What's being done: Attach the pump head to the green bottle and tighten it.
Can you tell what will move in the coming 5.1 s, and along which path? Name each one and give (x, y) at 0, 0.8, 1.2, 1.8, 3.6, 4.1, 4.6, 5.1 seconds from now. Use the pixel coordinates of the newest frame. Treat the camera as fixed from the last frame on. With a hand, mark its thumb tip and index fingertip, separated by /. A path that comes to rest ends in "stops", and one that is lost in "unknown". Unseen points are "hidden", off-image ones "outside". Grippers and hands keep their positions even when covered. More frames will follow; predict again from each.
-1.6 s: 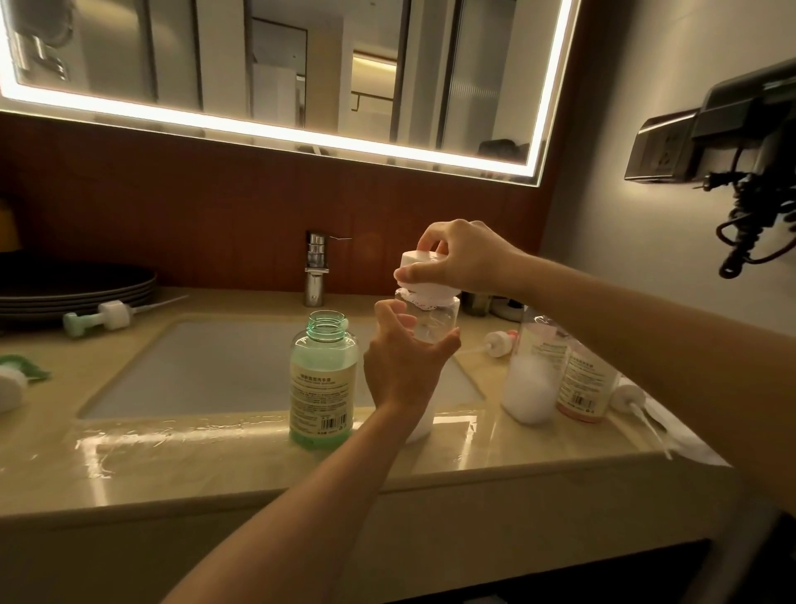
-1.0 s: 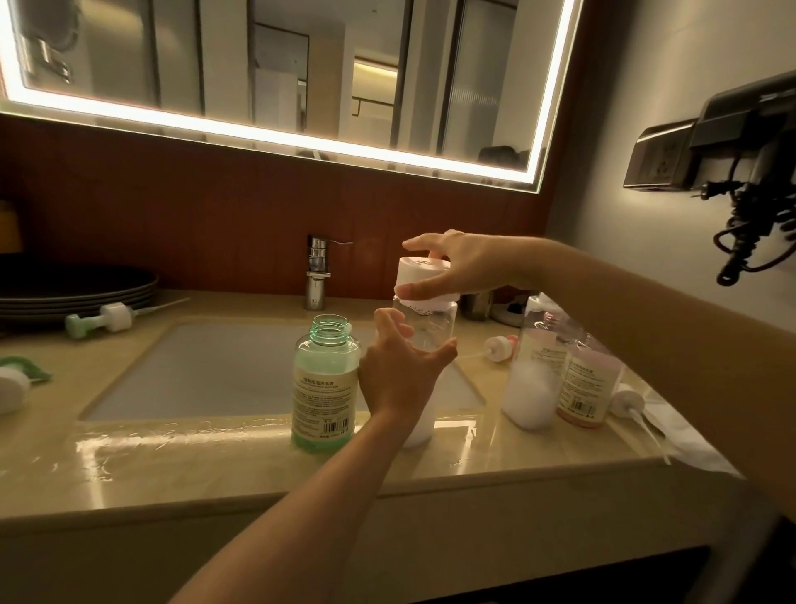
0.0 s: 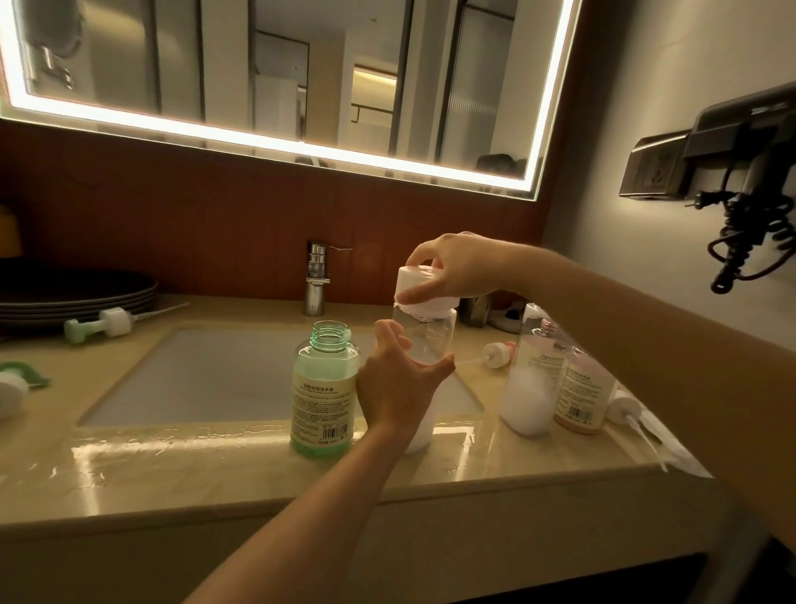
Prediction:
tall clear bottle: (419, 369) (420, 370) (421, 371) (422, 370) (24, 377) outside outside outside
white square bottle cap: (425, 289) (426, 291) (427, 292) (428, 292) outside outside outside outside
green and white pump head: (11, 390) (11, 390) (11, 390) (11, 390) hidden hidden hidden (138, 227)
left hand: (455, 348)/(401, 329) (455, 355)/(399, 332) (454, 357)/(401, 335) (457, 361)/(401, 340) (54, 349)/outside (17, 354)/outside (20, 355)/outside (29, 351)/outside
right hand: (393, 294)/(401, 268) (393, 295)/(408, 270) (395, 293)/(419, 278) (411, 297)/(423, 286) (98, 323)/(121, 343) outside/(30, 356) (26, 341)/(53, 343) (164, 217)/(196, 205)

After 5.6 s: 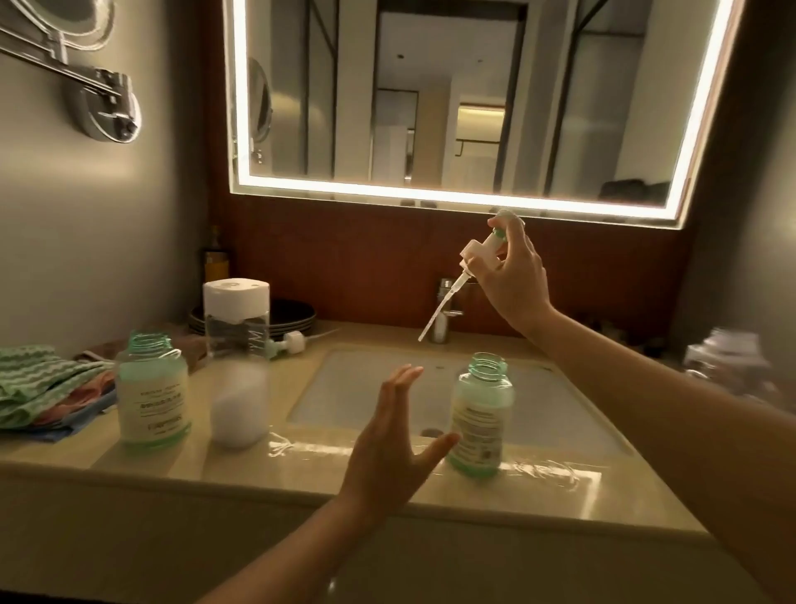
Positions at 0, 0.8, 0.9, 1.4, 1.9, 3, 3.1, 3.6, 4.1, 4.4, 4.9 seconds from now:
green and white pump head: (478, 258) (506, 339) (504, 340) (497, 359) stops
left hand: (463, 433)/(422, 362) (517, 425)/(466, 368) (516, 426)/(465, 368) (516, 426)/(465, 371) (517, 427)/(468, 370) (517, 430)/(466, 371) (516, 431)/(467, 372) (514, 431)/(465, 373) (518, 432)/(465, 373) (518, 431)/(468, 374) (521, 436)/(472, 378)
right hand: (469, 252)/(489, 223) (486, 349)/(494, 306) (482, 351)/(491, 311) (489, 366)/(516, 340) (465, 348)/(475, 344) (460, 344)/(497, 319) (455, 347)/(477, 348) (451, 336)/(486, 319) (450, 336)/(477, 338) (454, 346)/(501, 323) (452, 345)/(474, 356)

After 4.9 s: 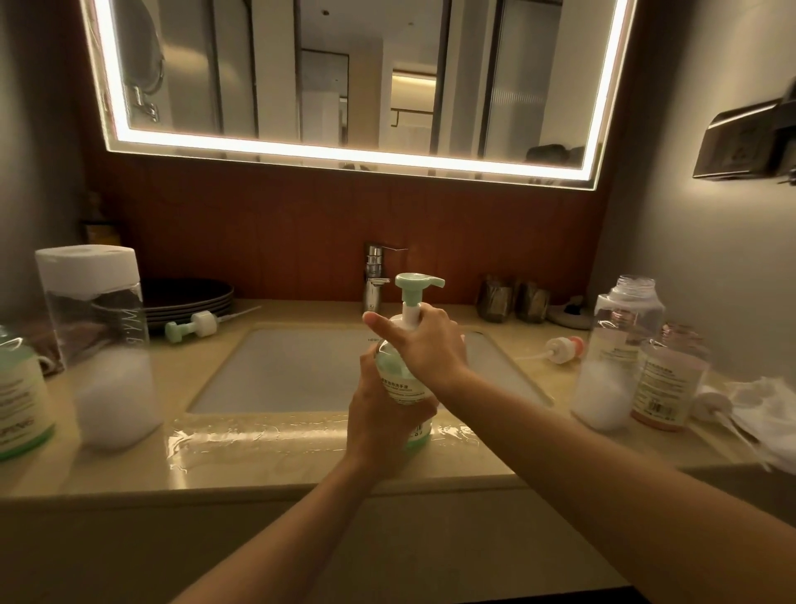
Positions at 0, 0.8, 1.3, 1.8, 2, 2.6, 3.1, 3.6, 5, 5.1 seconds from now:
green soap bottle: (20, 396) (20, 396) (20, 396) (25, 383) (31, 385) (35, 398) (176, 412) (274, 385) (278, 390) (277, 391)
green and white pump head: (201, 324) (201, 324) (201, 324) (201, 324) (199, 325) (223, 328) (236, 287) (270, 197) (260, 311) (258, 311)
left hand: (440, 399)/(389, 344) (234, 372)/(217, 354) outside (43, 352)/outside (52, 355)/outside (55, 377)/outside (194, 402)/(116, 360) (297, 375)/(236, 339) (303, 379)/(239, 336) (303, 378)/(237, 337)
right hand: (360, 309)/(390, 320) (305, 335)/(345, 308) (183, 348)/(201, 324) (203, 339)/(199, 313) (196, 331)/(197, 315) (227, 337)/(230, 314) (206, 294)/(242, 272) (242, 194)/(277, 183) (211, 306)/(234, 310) (210, 299)/(239, 311)

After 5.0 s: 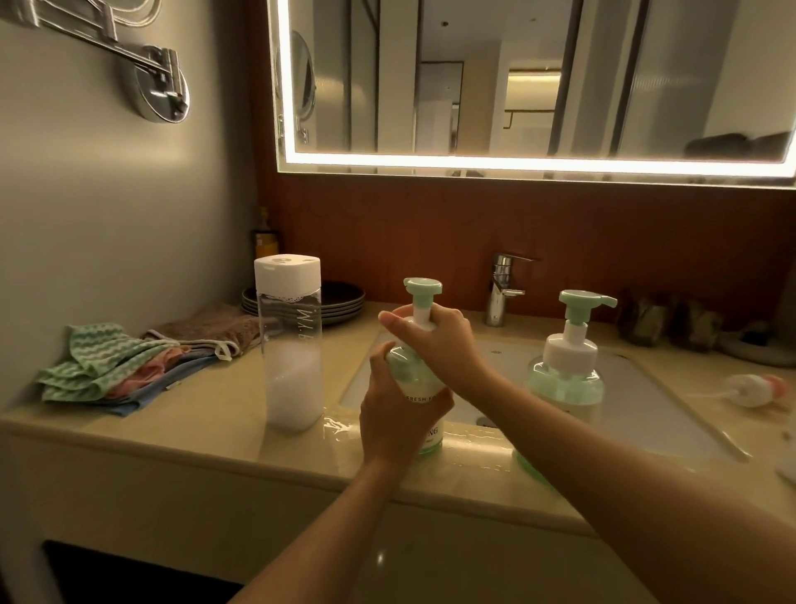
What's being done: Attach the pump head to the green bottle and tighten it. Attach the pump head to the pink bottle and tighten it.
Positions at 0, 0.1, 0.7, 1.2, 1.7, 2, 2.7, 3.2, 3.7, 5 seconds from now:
green soap bottle: (417, 396) (416, 397) (416, 396) (416, 395) (416, 397) (416, 397) (414, 395) (413, 397) (413, 396) (444, 421)
green and white pump head: (420, 321) (419, 321) (420, 321) (419, 322) (419, 321) (417, 324) (415, 326) (413, 327) (413, 327) (464, 343)
left hand: (452, 391)/(394, 342) (454, 390)/(392, 343) (454, 390)/(393, 341) (456, 390)/(393, 344) (453, 389)/(392, 346) (453, 390)/(392, 345) (454, 384)/(386, 344) (438, 379)/(389, 345) (453, 386)/(388, 345) outside/(783, 421)
right hand: (380, 314)/(393, 317) (381, 307)/(397, 318) (382, 306)/(400, 324) (378, 306)/(400, 323) (383, 305)/(403, 316) (372, 308)/(414, 294) (361, 327)/(412, 309) (377, 315)/(429, 301) (370, 312)/(421, 307) outside

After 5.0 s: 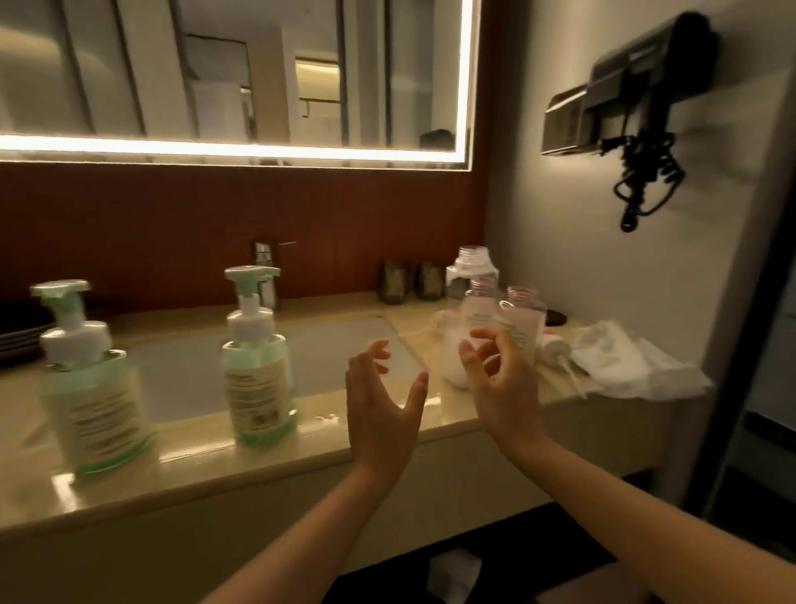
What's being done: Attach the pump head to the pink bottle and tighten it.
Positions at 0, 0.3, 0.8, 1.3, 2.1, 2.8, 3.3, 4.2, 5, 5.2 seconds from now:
tall clear bottle: (468, 318) (468, 318) (440, 313) (419, 325) stops
pink soap bottle: (521, 324) (521, 324) (521, 324) (521, 324) (517, 327) (519, 334) (509, 337) stops
pink and white pump head: (553, 350) (553, 350) hidden hidden (551, 342) (574, 246) (595, 198) (514, 287) stops
left hand: (432, 370)/(389, 338) (487, 349)/(432, 302) (475, 340)/(430, 303) (443, 325)/(378, 288) (548, 345)/(489, 306) (548, 353)/(499, 307) (540, 359)/(489, 312) stops
right hand: (462, 337)/(467, 330) (567, 308)/(571, 308) (508, 311)/(514, 314) (545, 305)/(551, 310) (534, 344)/(547, 347) (563, 236)/(578, 242) (579, 187)/(612, 189) (494, 291)/(525, 272) (498, 275)/(516, 270) (491, 273)/(508, 263)

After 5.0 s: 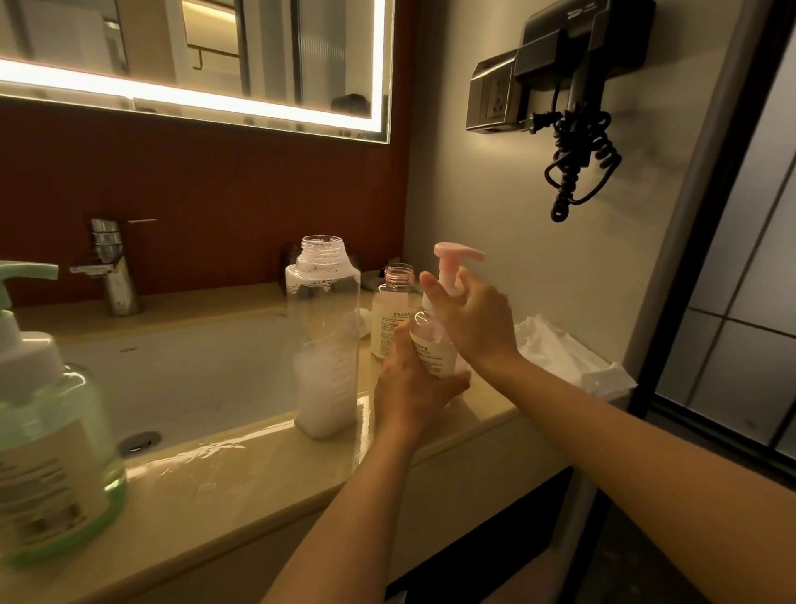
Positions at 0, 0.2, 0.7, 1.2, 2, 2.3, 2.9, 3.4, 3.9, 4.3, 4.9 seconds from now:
pink soap bottle: (439, 352) (438, 354) (441, 354) (441, 354) (442, 355) (439, 355) (439, 355) (441, 355) (471, 347) (484, 343) (489, 326)
pink and white pump head: (445, 289) (445, 289) (446, 290) (446, 290) (447, 292) (446, 294) (448, 294) (448, 294) (480, 288) (496, 286) (495, 283)
left hand: (471, 371)/(414, 320) (471, 372)/(416, 319) (474, 373)/(417, 319) (474, 374)/(420, 319) (474, 376)/(422, 319) (473, 377)/(419, 321) (472, 375)/(421, 320) (475, 374)/(421, 318) (445, 346)/(410, 317) (414, 338)/(377, 313) (390, 356)/(367, 318)
right hand: (427, 271)/(446, 264) (417, 268)/(437, 255) (418, 266)/(429, 266) (419, 268)/(436, 267) (423, 261)/(462, 253) (412, 275)/(453, 259) (408, 264)/(460, 252) (416, 276)/(458, 265) (443, 287)/(472, 279) (478, 284)/(518, 264) (414, 344)/(423, 312)

